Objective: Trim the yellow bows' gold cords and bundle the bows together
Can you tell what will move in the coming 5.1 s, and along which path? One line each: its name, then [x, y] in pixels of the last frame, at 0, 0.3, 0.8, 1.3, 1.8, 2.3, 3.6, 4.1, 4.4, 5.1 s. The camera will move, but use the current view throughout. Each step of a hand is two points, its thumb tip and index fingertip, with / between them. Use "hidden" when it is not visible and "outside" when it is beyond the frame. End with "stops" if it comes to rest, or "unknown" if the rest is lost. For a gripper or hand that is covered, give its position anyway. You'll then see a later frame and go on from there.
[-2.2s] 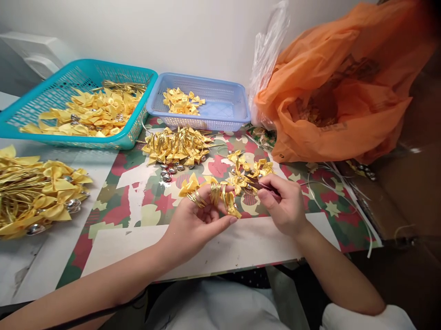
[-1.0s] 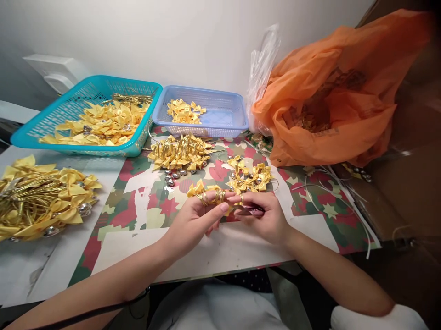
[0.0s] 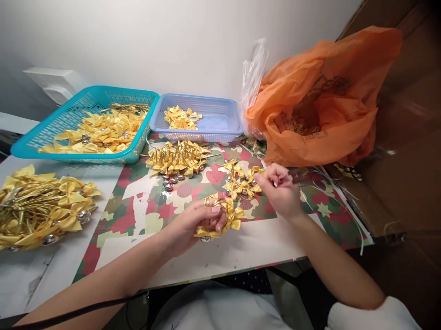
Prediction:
pink-handled thread snips: [277, 181] [225, 147] [255, 140] [264, 184] [259, 180] [264, 191] [245, 201] [239, 174] [280, 164] [263, 188]
bunch of yellow bows with gold cord loops: [219, 218] [216, 215] [203, 195] [194, 195] [196, 199] [197, 200] [202, 198] [209, 203] [205, 200] [205, 198]
yellow bow with gold cord: hidden hidden [231, 166] [217, 202] [218, 206] [218, 206] hidden hidden hidden hidden
yellow bow with gold cord: hidden hidden hidden hidden hidden hidden hidden [231, 189] [233, 186] [221, 208]
left hand: [223, 210]/[215, 229] [221, 209]/[225, 209] [208, 192]/[214, 185] [215, 198]/[212, 200] [220, 203]/[211, 203] [218, 201]/[212, 204] [225, 209]/[214, 210] [217, 198]/[214, 201] [215, 194]/[214, 197] [220, 204]/[215, 202]
right hand: [255, 179]/[277, 190] [228, 158]/[232, 161] [230, 150]/[245, 154] [210, 188]/[244, 196] [212, 186]/[242, 198] [217, 191]/[243, 205] [220, 192]/[242, 208] [235, 175]/[245, 183] [241, 167]/[260, 177] [222, 192]/[245, 199]

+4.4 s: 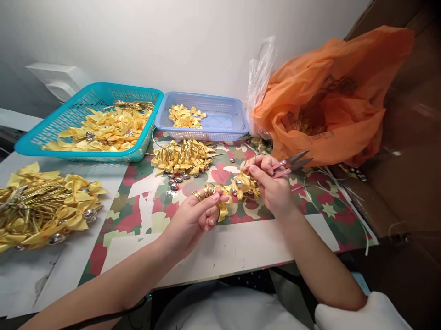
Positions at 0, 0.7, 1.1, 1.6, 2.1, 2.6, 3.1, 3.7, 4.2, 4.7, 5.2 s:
pink-handled thread snips: [289, 164] [274, 188] [271, 193] [266, 177] [279, 171] [286, 167] [284, 165] [285, 168] [279, 169] [274, 166] [284, 166]
bunch of yellow bows with gold cord loops: [214, 199] [214, 198] [215, 197] [216, 198] [215, 197] [209, 194] [204, 192] [205, 192] [211, 201] [214, 197] [211, 195]
yellow bow with gold cord: [241, 185] [231, 207] [228, 208] [234, 208] [241, 202] [242, 189] [243, 188] [239, 191] [236, 194] [235, 200] [248, 194]
left hand: [224, 193]/[222, 196] [229, 203]/[223, 201] [226, 200]/[224, 197] [225, 203]/[223, 196] [225, 206]/[226, 195] [225, 193]/[217, 193] [227, 198]/[211, 193] [231, 201]/[215, 194] [232, 201]/[215, 208] [224, 193]/[216, 198] [221, 192]/[218, 195]
right hand: [250, 166]/[268, 177] [231, 192]/[255, 198] [228, 199]/[255, 201] [229, 193]/[254, 192] [241, 189]/[266, 186] [245, 178]/[270, 180] [247, 178]/[268, 180] [244, 182]/[267, 182] [239, 184]/[264, 183] [238, 189]/[261, 182] [252, 187]/[277, 183]

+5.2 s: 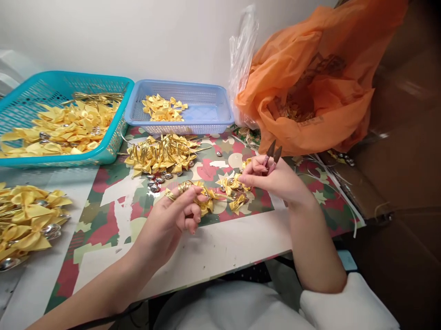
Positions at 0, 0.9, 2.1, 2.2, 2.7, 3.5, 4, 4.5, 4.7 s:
pink-handled thread snips: [271, 158] [240, 186] [279, 186] [269, 180] [245, 208] [232, 190] [218, 194] stops
bunch of yellow bows with gold cord loops: [194, 196] [197, 197] [198, 199] [198, 199] [202, 202] [204, 203] [206, 204] stops
left hand: [203, 192]/[202, 194] [213, 198]/[208, 202] [216, 202]/[208, 193] [217, 205]/[207, 196] [216, 214]/[207, 203] [216, 206]/[213, 197] [208, 208]/[208, 211] [206, 212]/[195, 226] [205, 211]/[192, 225]
right hand: [239, 183]/[265, 176] [216, 209]/[236, 197] [227, 201]/[253, 199] [230, 195]/[248, 195] [208, 219]/[207, 220] [223, 205]/[210, 194] [215, 200]/[229, 201] [216, 197]/[234, 202] [217, 195]/[233, 201]

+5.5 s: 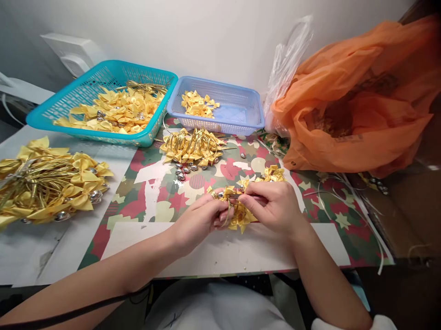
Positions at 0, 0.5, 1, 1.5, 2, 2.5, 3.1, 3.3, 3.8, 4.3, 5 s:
pink-handled thread snips: [240, 195] [240, 196] [264, 188] [282, 180] [312, 171] [264, 192] [271, 178] [267, 180] [263, 184] [262, 186] [273, 175]
bunch of yellow bows with gold cord loops: [232, 205] [232, 207] [229, 198] [225, 195] [226, 191] [226, 187] [225, 192] [225, 189] [219, 192] [218, 196] [211, 199]
left hand: [230, 208]/[217, 220] [229, 207]/[219, 223] [229, 197]/[232, 203] [229, 189]/[236, 200] [231, 192]/[235, 190] [241, 201]/[239, 184] [226, 199]/[233, 188] [230, 203]/[235, 187] [221, 194]/[221, 198] [219, 196]/[224, 189] [221, 203]/[217, 206]
right hand: [239, 195]/[254, 207] [237, 193]/[252, 208] [234, 204]/[265, 202] [241, 199]/[268, 198] [264, 180]/[290, 186] [238, 200]/[261, 204] [239, 194]/[266, 190] [232, 197]/[261, 193] [228, 200]/[256, 197] [227, 203]/[254, 199] [243, 187]/[267, 189]

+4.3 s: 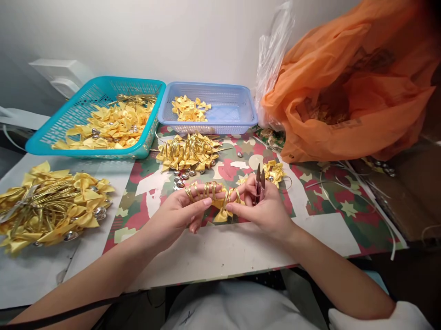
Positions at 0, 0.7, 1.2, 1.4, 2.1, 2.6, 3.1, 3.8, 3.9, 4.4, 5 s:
pink-handled thread snips: [260, 184] [270, 172] [261, 177] [259, 177] [256, 184] [265, 183] [262, 186] stops
bunch of yellow bows with gold cord loops: [217, 200] [210, 203] [220, 209] [221, 209] [217, 201] stops
left hand: [217, 200]/[223, 192] [220, 206]/[217, 209] [237, 243]/[222, 233] [228, 231]/[222, 232] [231, 213]/[222, 207] [221, 201]/[224, 205] [226, 207]/[221, 199] [220, 202]/[214, 198] [220, 202]/[215, 198] [210, 202]/[221, 200] [205, 203]/[225, 201]
right hand: [226, 206]/[254, 198] [240, 188]/[265, 187] [233, 196]/[256, 190] [233, 197]/[257, 190] [221, 211]/[253, 197] [227, 199]/[258, 197] [226, 202]/[256, 199] stops

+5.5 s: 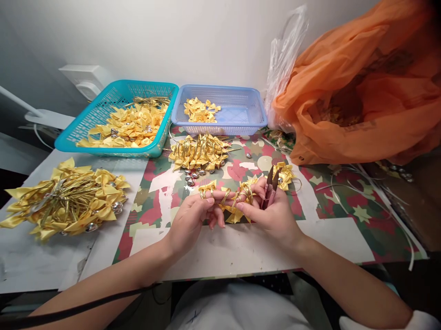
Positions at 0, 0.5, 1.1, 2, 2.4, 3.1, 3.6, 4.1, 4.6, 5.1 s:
pink-handled thread snips: [270, 187] [269, 187] [269, 187] [270, 195] [250, 212] [244, 215] [329, 192] [252, 216] [280, 215] [259, 235]
bunch of yellow bows with gold cord loops: [228, 200] [228, 200] [227, 200] [231, 201] [227, 206] [229, 211] [228, 217] [230, 210] [233, 214] [228, 217]
left hand: [219, 200]/[234, 198] [228, 205]/[235, 199] [226, 203]/[235, 200] [237, 210]/[230, 195] [243, 209]/[234, 196] [247, 218]/[236, 197] [241, 210]/[236, 190] [239, 201]/[234, 188] [237, 211]/[232, 197] [234, 223]/[233, 201]
right hand: [236, 202]/[263, 201] [236, 203]/[262, 201] [237, 204]/[262, 202] [245, 201]/[265, 208] [251, 216]/[256, 219] [250, 223]/[246, 227] [304, 192]/[326, 197] [241, 218]/[240, 213] [253, 219]/[272, 224] [244, 229]/[259, 243]

